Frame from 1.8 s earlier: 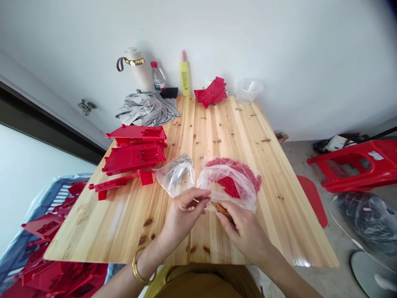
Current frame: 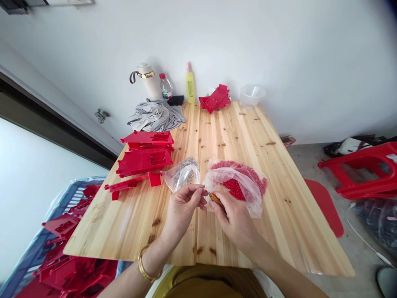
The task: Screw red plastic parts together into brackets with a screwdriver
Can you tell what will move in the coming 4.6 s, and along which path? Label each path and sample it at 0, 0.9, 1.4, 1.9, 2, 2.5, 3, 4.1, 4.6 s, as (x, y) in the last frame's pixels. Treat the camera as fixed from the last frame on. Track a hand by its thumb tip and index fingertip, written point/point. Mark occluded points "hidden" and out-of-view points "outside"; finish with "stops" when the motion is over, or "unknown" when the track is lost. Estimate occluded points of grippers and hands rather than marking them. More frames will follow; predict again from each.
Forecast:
orange and black screwdriver: (216, 199) hidden hidden (245, 184) (244, 188) (222, 187) (214, 187) (205, 221) (243, 216)
red plastic bracket: (218, 97) (224, 89) (216, 113) (209, 136) (206, 130) (201, 165) (203, 170) (140, 154) (134, 156)
red plastic bracket: (205, 103) hidden hidden (224, 135) (211, 137) stops
left hand: (204, 189)/(205, 189) (218, 102)/(217, 97) unknown

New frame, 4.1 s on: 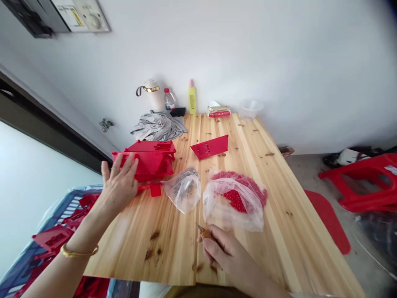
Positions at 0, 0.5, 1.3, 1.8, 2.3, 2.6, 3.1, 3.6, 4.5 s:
orange and black screwdriver: (207, 234) (245, 229) (230, 229) (228, 224) (223, 225) (213, 213) (215, 215) (235, 209) (228, 185)
red plastic bracket: (211, 147) (211, 147) (211, 147) (211, 147) (211, 147) (211, 147) (211, 147) (215, 145) (211, 168)
small red plastic part: hidden hidden (218, 216) (213, 212) (208, 208) (206, 206) (208, 209) hidden hidden
left hand: (135, 175)/(142, 158) (223, 197)/(227, 198) (217, 217)/(216, 209) (195, 195)/(196, 195) (192, 189)/(194, 191) (200, 198)/(201, 201) (205, 204)/(206, 206) (210, 157)/(211, 145) (215, 183)/(215, 174)
right hand: (203, 236)/(201, 249) (244, 229)/(235, 235) (229, 232)/(222, 231) (225, 229)/(220, 229) (221, 228)/(216, 230) (212, 216)/(208, 218) (214, 218)/(208, 216) (233, 214)/(224, 201) (226, 187)/(221, 188)

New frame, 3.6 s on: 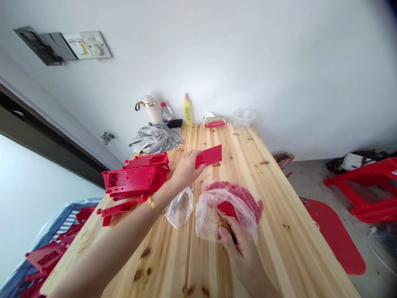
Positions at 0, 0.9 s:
orange and black screwdriver: (225, 224) (216, 198)
red plastic bracket: (208, 156) (201, 181)
left hand: (202, 169)/(203, 157) (201, 197)/(203, 188)
right hand: (222, 230)/(214, 215) (214, 201)/(210, 202)

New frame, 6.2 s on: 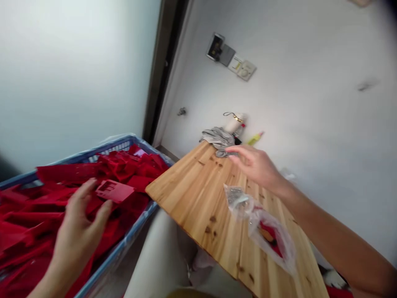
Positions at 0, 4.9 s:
right hand: (231, 159)/(226, 156) outside

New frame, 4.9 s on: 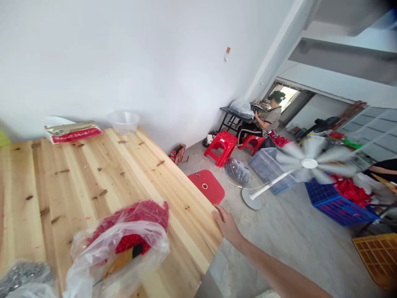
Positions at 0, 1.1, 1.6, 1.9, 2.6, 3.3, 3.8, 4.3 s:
orange and black screwdriver: (123, 260) (123, 260) (123, 260) (115, 268) (126, 257) (168, 221) (166, 201) (163, 218)
clear bag of small red parts: (121, 248) (121, 248) (121, 248) (121, 248) (121, 248) (126, 244) (116, 236) (110, 256)
right hand: (213, 210)/(209, 206) (212, 217)/(213, 214) (160, 239)/(159, 220) (113, 269)/(116, 253) (124, 258)/(127, 243) (160, 222)/(163, 214) (157, 204)/(160, 198) (152, 222)/(156, 214)

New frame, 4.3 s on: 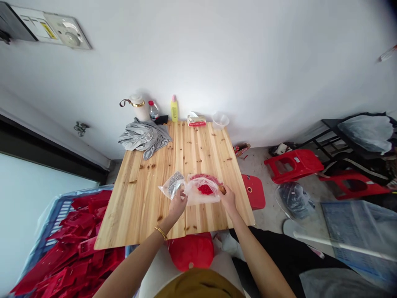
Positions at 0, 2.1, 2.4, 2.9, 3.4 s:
orange and black screwdriver: (222, 190) hidden (222, 195) (227, 193) (226, 197)
left hand: (185, 196)/(185, 192) (206, 268)/(208, 265) (199, 244)/(208, 240) (200, 217)/(204, 213) (202, 207)/(206, 204)
right hand: (217, 188)/(219, 185) (220, 204)/(221, 193) (223, 202)/(221, 194) (227, 201)/(227, 195) (225, 201)/(226, 195)

